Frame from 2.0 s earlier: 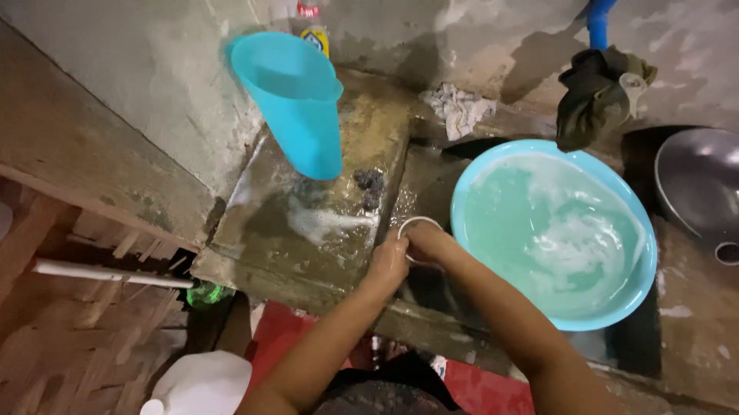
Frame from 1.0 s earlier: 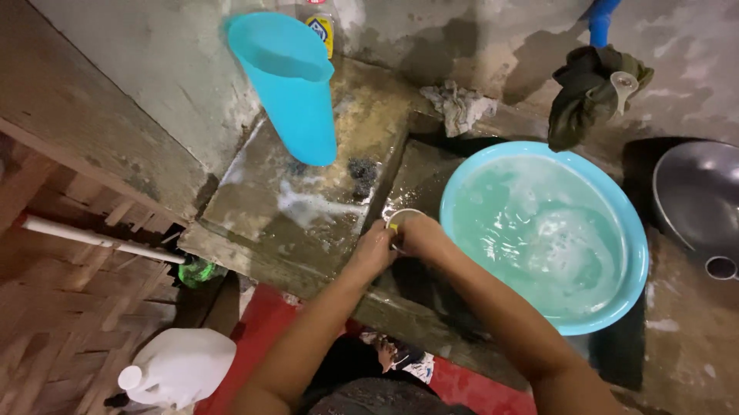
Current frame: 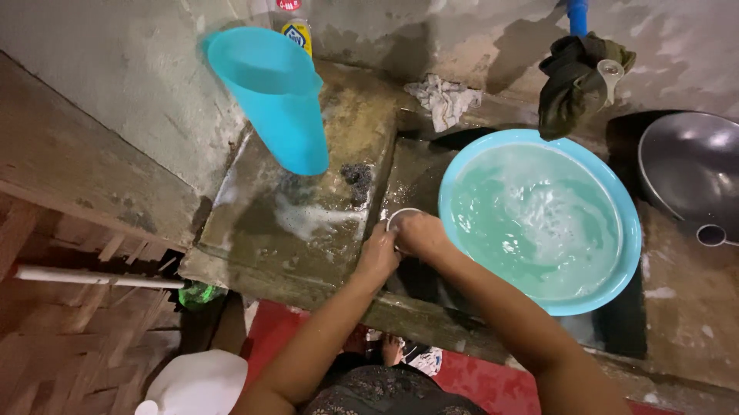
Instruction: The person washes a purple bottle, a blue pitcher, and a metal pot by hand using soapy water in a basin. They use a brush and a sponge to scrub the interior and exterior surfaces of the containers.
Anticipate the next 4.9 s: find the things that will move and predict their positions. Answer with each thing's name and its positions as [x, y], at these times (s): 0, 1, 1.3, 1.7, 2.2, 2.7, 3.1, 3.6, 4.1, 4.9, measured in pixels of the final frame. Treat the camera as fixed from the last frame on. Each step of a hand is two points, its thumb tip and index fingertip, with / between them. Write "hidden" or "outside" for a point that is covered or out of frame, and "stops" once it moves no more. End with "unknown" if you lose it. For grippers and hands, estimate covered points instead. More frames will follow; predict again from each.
blue plastic pitcher: [275, 99] [275, 99] [275, 99] [275, 99] [261, 132] [323, 180] [308, 189] [316, 191] stops
small white plastic cup: [405, 228] [351, 108] [348, 109] [356, 117] stops
left hand: [396, 248]/[397, 233] [348, 135]/[345, 112] [351, 147]/[330, 112] [314, 154]/[312, 147] [195, 169]/[239, 163] [265, 212]/[284, 195] [253, 218]/[258, 202] [309, 164]/[297, 147] [309, 161]/[298, 146] [312, 157]/[300, 142]
right hand: [400, 237]/[402, 232] [352, 126]/[353, 121] [356, 118]/[354, 109] [334, 10]/outside [292, 161]/[288, 152] [385, 216]/[369, 202] [330, 231]/[328, 224] [312, 179]/[301, 177] [315, 181]/[301, 179] [318, 176]/[301, 174]

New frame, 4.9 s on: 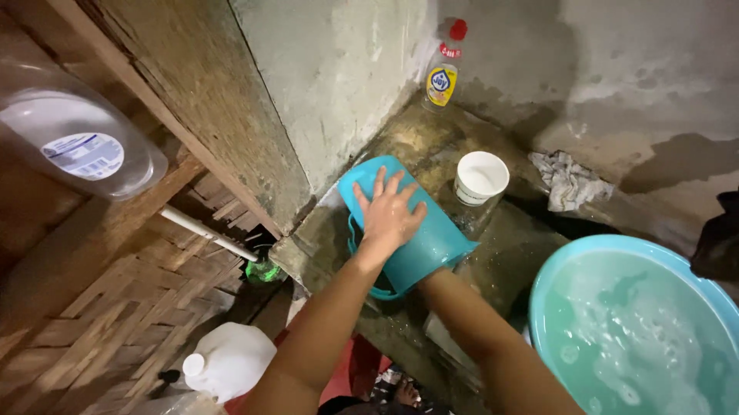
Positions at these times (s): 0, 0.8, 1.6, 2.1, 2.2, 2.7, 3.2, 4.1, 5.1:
blue plastic pitcher: [404, 226] [403, 226] [403, 225] [403, 227] [399, 230] [403, 231] [402, 225] [427, 212] [418, 218]
left hand: [423, 206]/[415, 187] [423, 204]/[416, 185] [423, 203]/[416, 185] [426, 206]/[418, 189] [425, 206]/[417, 189] [427, 211]/[421, 191] [375, 218]/[368, 204] [463, 165]/[455, 178] [467, 161]/[466, 157]
right hand: [407, 214]/[391, 206] [403, 198]/[386, 185] [397, 207]/[389, 193] [392, 265]/[390, 242] [415, 282]/[410, 260] [411, 271]/[409, 250] [376, 233]/[379, 220] [391, 253]/[392, 238] [386, 232]/[384, 219]

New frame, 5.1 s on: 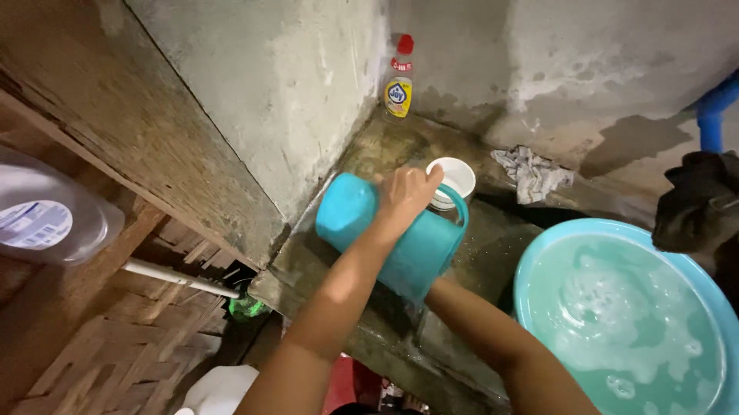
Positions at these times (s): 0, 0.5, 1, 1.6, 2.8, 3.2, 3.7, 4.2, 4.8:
blue plastic pitcher: [393, 235] [385, 244] [379, 253] [381, 251] [378, 252] [402, 261] [385, 304] [388, 310] [383, 307]
yellow sponge: hidden hidden hidden hidden hidden [435, 284] [430, 258] [413, 296] [403, 318]
left hand: [432, 176]/[431, 171] [440, 188]/[424, 202] [437, 200]/[418, 210] [417, 240]/[405, 222] [409, 234]/[399, 219] [393, 238]/[388, 213] [388, 234]/[372, 253] [393, 239]/[380, 253] [369, 206]/[368, 198]
right hand: [363, 254]/[360, 240] [364, 271]/[359, 257] [357, 282]/[352, 266] [374, 287]/[367, 267] [409, 332]/[409, 317] [423, 282]/[444, 269] [450, 276]/[462, 264] [406, 314]/[407, 307] [402, 313]/[407, 322]

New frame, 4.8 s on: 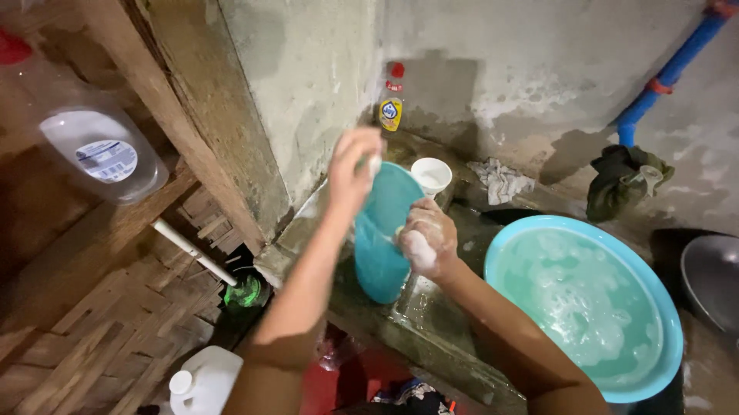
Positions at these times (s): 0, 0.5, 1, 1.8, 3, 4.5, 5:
blue plastic pitcher: [386, 231] [398, 199] [375, 188] [411, 217] [394, 201] [397, 186] [413, 214]
yellow sponge: [402, 235] [394, 214] [377, 204] hidden hidden hidden hidden
left hand: [377, 155]/[376, 149] [356, 156]/[347, 171] [336, 234]/[346, 232] [371, 257]/[369, 246] [341, 225]/[347, 219] [354, 234]/[371, 233] [390, 259]/[398, 253]
right hand: [400, 232]/[405, 238] [391, 244]/[393, 218] [397, 237]/[397, 232] [394, 239]/[391, 234] [389, 223]/[378, 220] [438, 155]/[438, 150] [408, 236]/[409, 231]

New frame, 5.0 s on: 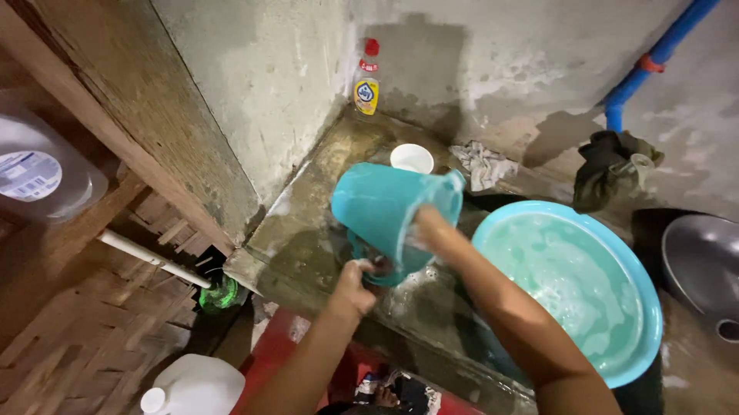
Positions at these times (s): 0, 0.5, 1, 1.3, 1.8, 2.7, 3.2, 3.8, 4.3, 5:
blue plastic pitcher: [395, 214] [421, 238] [426, 238] [429, 240] [432, 243] [420, 239] [428, 243] [417, 234] [428, 238] [427, 239]
left hand: [371, 260]/[380, 254] [372, 240]/[388, 250] [379, 243]/[390, 247] [379, 246]/[389, 248] [384, 246]/[392, 252] [375, 246]/[386, 252] [383, 250]/[385, 246] [371, 250]/[378, 253] [380, 250]/[386, 246] [379, 246]/[386, 249]
right hand: [389, 240]/[390, 234] [388, 247]/[392, 234] [389, 251]/[393, 238] [391, 253]/[393, 239] [390, 255]/[391, 241] [389, 255]/[390, 241] [388, 252]/[387, 237] [379, 245]/[378, 230] [383, 249]/[381, 234] [386, 249]/[385, 233]

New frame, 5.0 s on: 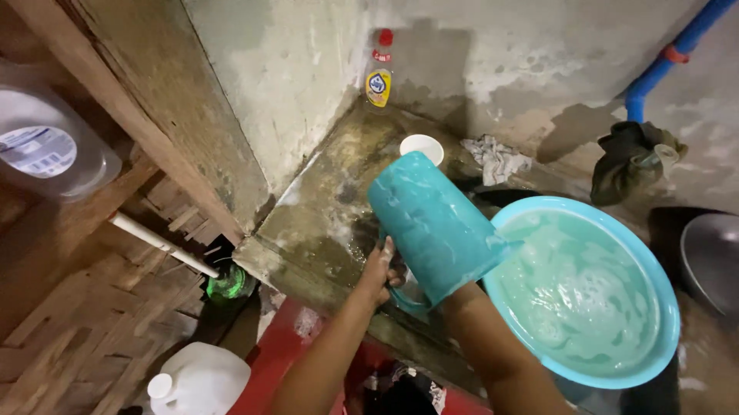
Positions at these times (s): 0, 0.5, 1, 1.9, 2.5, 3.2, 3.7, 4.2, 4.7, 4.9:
blue plastic pitcher: [438, 228] [428, 226] [434, 228] [423, 227] [420, 222] [381, 221] [376, 181] [389, 187] [392, 203] [385, 211]
left hand: [389, 235]/[396, 239] [385, 237]/[392, 238] [389, 236]/[396, 243] [383, 243]/[390, 241] [381, 232]/[380, 242] [338, 234]/[340, 239] [362, 235]/[390, 228] [364, 220]/[396, 222] [351, 222]/[349, 221] [345, 219]/[338, 196]
right hand: [396, 238]/[395, 222] [393, 234]/[391, 217] [390, 234]/[388, 217] [394, 240]/[391, 222] [395, 238]/[389, 220] [385, 266]/[370, 251] [389, 235]/[388, 215] [402, 259]/[403, 251] [383, 245]/[379, 240] [387, 246]/[386, 242]

